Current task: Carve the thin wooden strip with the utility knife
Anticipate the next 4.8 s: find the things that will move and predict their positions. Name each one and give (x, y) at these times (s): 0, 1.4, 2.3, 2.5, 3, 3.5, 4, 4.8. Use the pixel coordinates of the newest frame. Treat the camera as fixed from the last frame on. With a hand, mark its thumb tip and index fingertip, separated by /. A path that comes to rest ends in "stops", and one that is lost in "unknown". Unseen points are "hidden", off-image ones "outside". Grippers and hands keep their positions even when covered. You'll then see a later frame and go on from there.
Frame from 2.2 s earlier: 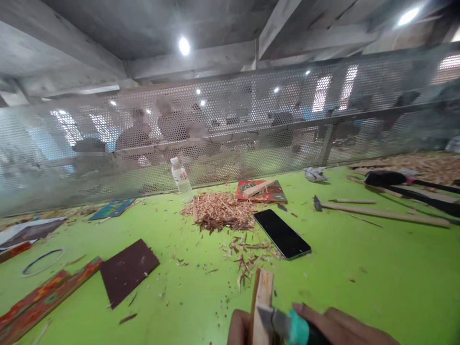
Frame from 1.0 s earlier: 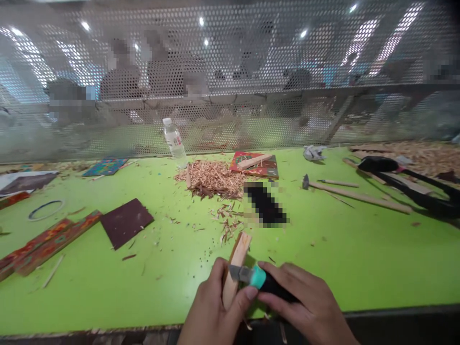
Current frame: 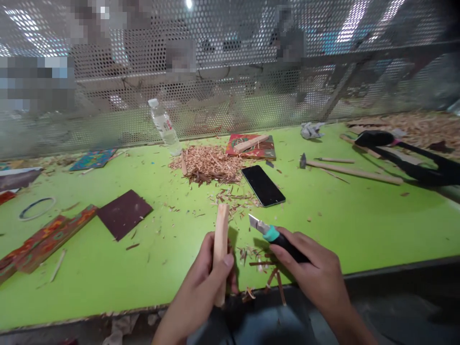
thin wooden strip: (221, 253) (225, 249) (223, 248) (223, 245) stops
black and teal utility knife: (276, 238) (247, 260) (247, 261) (247, 257) (249, 252) (268, 234) (254, 253) (252, 248)
left hand: (232, 250)/(230, 242) (248, 267)/(231, 242) (248, 265)/(232, 247) (245, 260)/(233, 247) (245, 251)/(234, 251) (244, 248)/(236, 246) (250, 257)/(239, 251) (243, 245)/(238, 254)
right hand: (274, 245)/(271, 231) (248, 272)/(243, 251) (248, 274)/(244, 250) (249, 269)/(245, 247) (249, 263)/(247, 243) (262, 242)/(262, 228) (253, 262)/(250, 245) (251, 256)/(252, 237)

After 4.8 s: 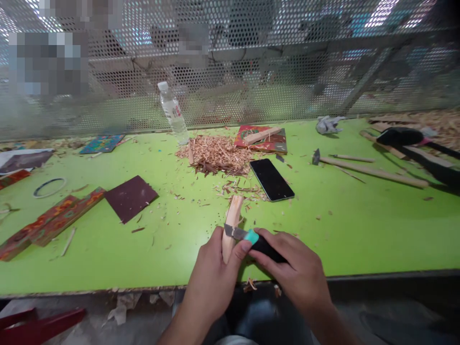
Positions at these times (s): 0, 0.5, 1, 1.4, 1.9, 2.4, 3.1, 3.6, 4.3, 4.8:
thin wooden strip: (230, 235) (229, 236) (217, 247) (221, 243) (228, 245) (232, 249) (230, 244) (231, 245) (222, 253) (222, 254)
black and teal utility knife: (255, 241) (274, 227) (273, 230) (259, 235) (254, 250) (265, 232) (261, 236) (265, 230) (274, 222) (264, 225)
left hand: (248, 237)/(241, 245) (246, 237)/(238, 240) (226, 230)/(239, 247) (233, 242)/(237, 230) (251, 252)/(242, 259) (253, 248)/(250, 256) (250, 247)/(248, 254) (250, 244)/(249, 259) (229, 235)/(241, 240) (232, 240)/(237, 231)
right hand: (254, 248)/(256, 230) (270, 234)/(269, 224) (269, 237)/(267, 226) (257, 245)/(255, 232) (252, 260)/(250, 240) (261, 240)/(261, 227) (258, 243)/(258, 228) (259, 237)/(261, 223) (269, 232)/(269, 219) (262, 234)/(262, 222)

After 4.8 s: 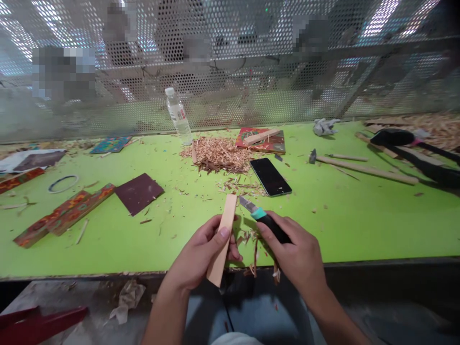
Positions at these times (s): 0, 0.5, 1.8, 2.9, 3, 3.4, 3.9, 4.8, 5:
black and teal utility knife: (263, 217) (256, 225) (253, 229) (260, 220) (260, 219) (251, 237) (264, 215) (262, 218) (269, 212)
left hand: (233, 227)/(237, 222) (231, 224)/(232, 225) (243, 239)/(239, 224) (247, 236)/(243, 237) (248, 236)/(242, 238) (252, 240)/(239, 242) unknown
right hand: (261, 224)/(261, 215) (255, 233)/(254, 220) (251, 238)/(250, 223) (258, 228)/(258, 216) (257, 228)/(257, 215) (250, 247)/(248, 231) (261, 222)/(262, 210) (258, 227)/(257, 217) (265, 220)/(266, 209)

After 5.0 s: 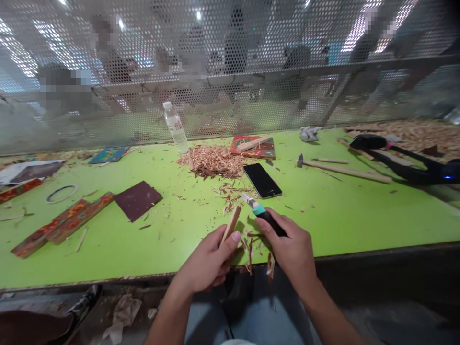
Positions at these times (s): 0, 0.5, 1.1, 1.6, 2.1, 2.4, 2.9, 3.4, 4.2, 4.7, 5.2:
thin wooden strip: (226, 237) (216, 243) (215, 242) (215, 243) (214, 243) (212, 243) (222, 222) (219, 207) (222, 215) (221, 218) (218, 226)
black and teal utility knife: (262, 213) (259, 215) (257, 215) (258, 214) (257, 214) (255, 219) (267, 197) (235, 199) (239, 199) (241, 192) (238, 203)
left hand: (241, 233)/(239, 242) (222, 219)/(226, 229) (217, 217)/(225, 228) (216, 218)/(224, 228) (216, 218)/(224, 226) (216, 219)/(225, 224) (218, 190)/(231, 195) (219, 162)/(219, 176) (227, 181)/(223, 188) (221, 182)/(217, 189) (213, 189)/(216, 191)
right hand: (258, 220)/(259, 211) (257, 221)/(257, 213) (255, 222)/(257, 214) (255, 221)/(258, 214) (256, 221)/(258, 215) (255, 226)/(255, 219) (271, 200)/(260, 214) (228, 200)/(242, 207) (236, 195)/(249, 207) (235, 195)/(250, 202) (234, 206)/(234, 204)

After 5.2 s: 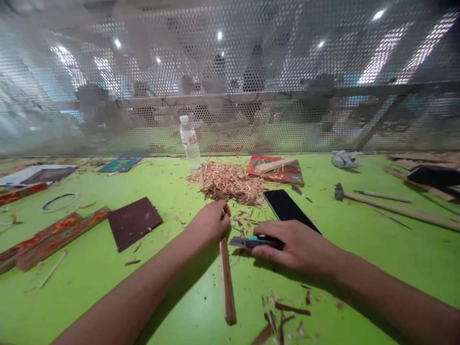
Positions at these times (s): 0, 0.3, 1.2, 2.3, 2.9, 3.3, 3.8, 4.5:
black and teal utility knife: (257, 242) (246, 250) (246, 246) (256, 283) (246, 255) (251, 271) (253, 285) (249, 291)
right hand: (252, 249)/(251, 241) (246, 255)/(231, 240) (240, 256)/(235, 243) (258, 297)/(246, 288) (244, 264)/(234, 252) (251, 278)/(237, 266) (256, 293)/(243, 285) (254, 302)/(240, 289)

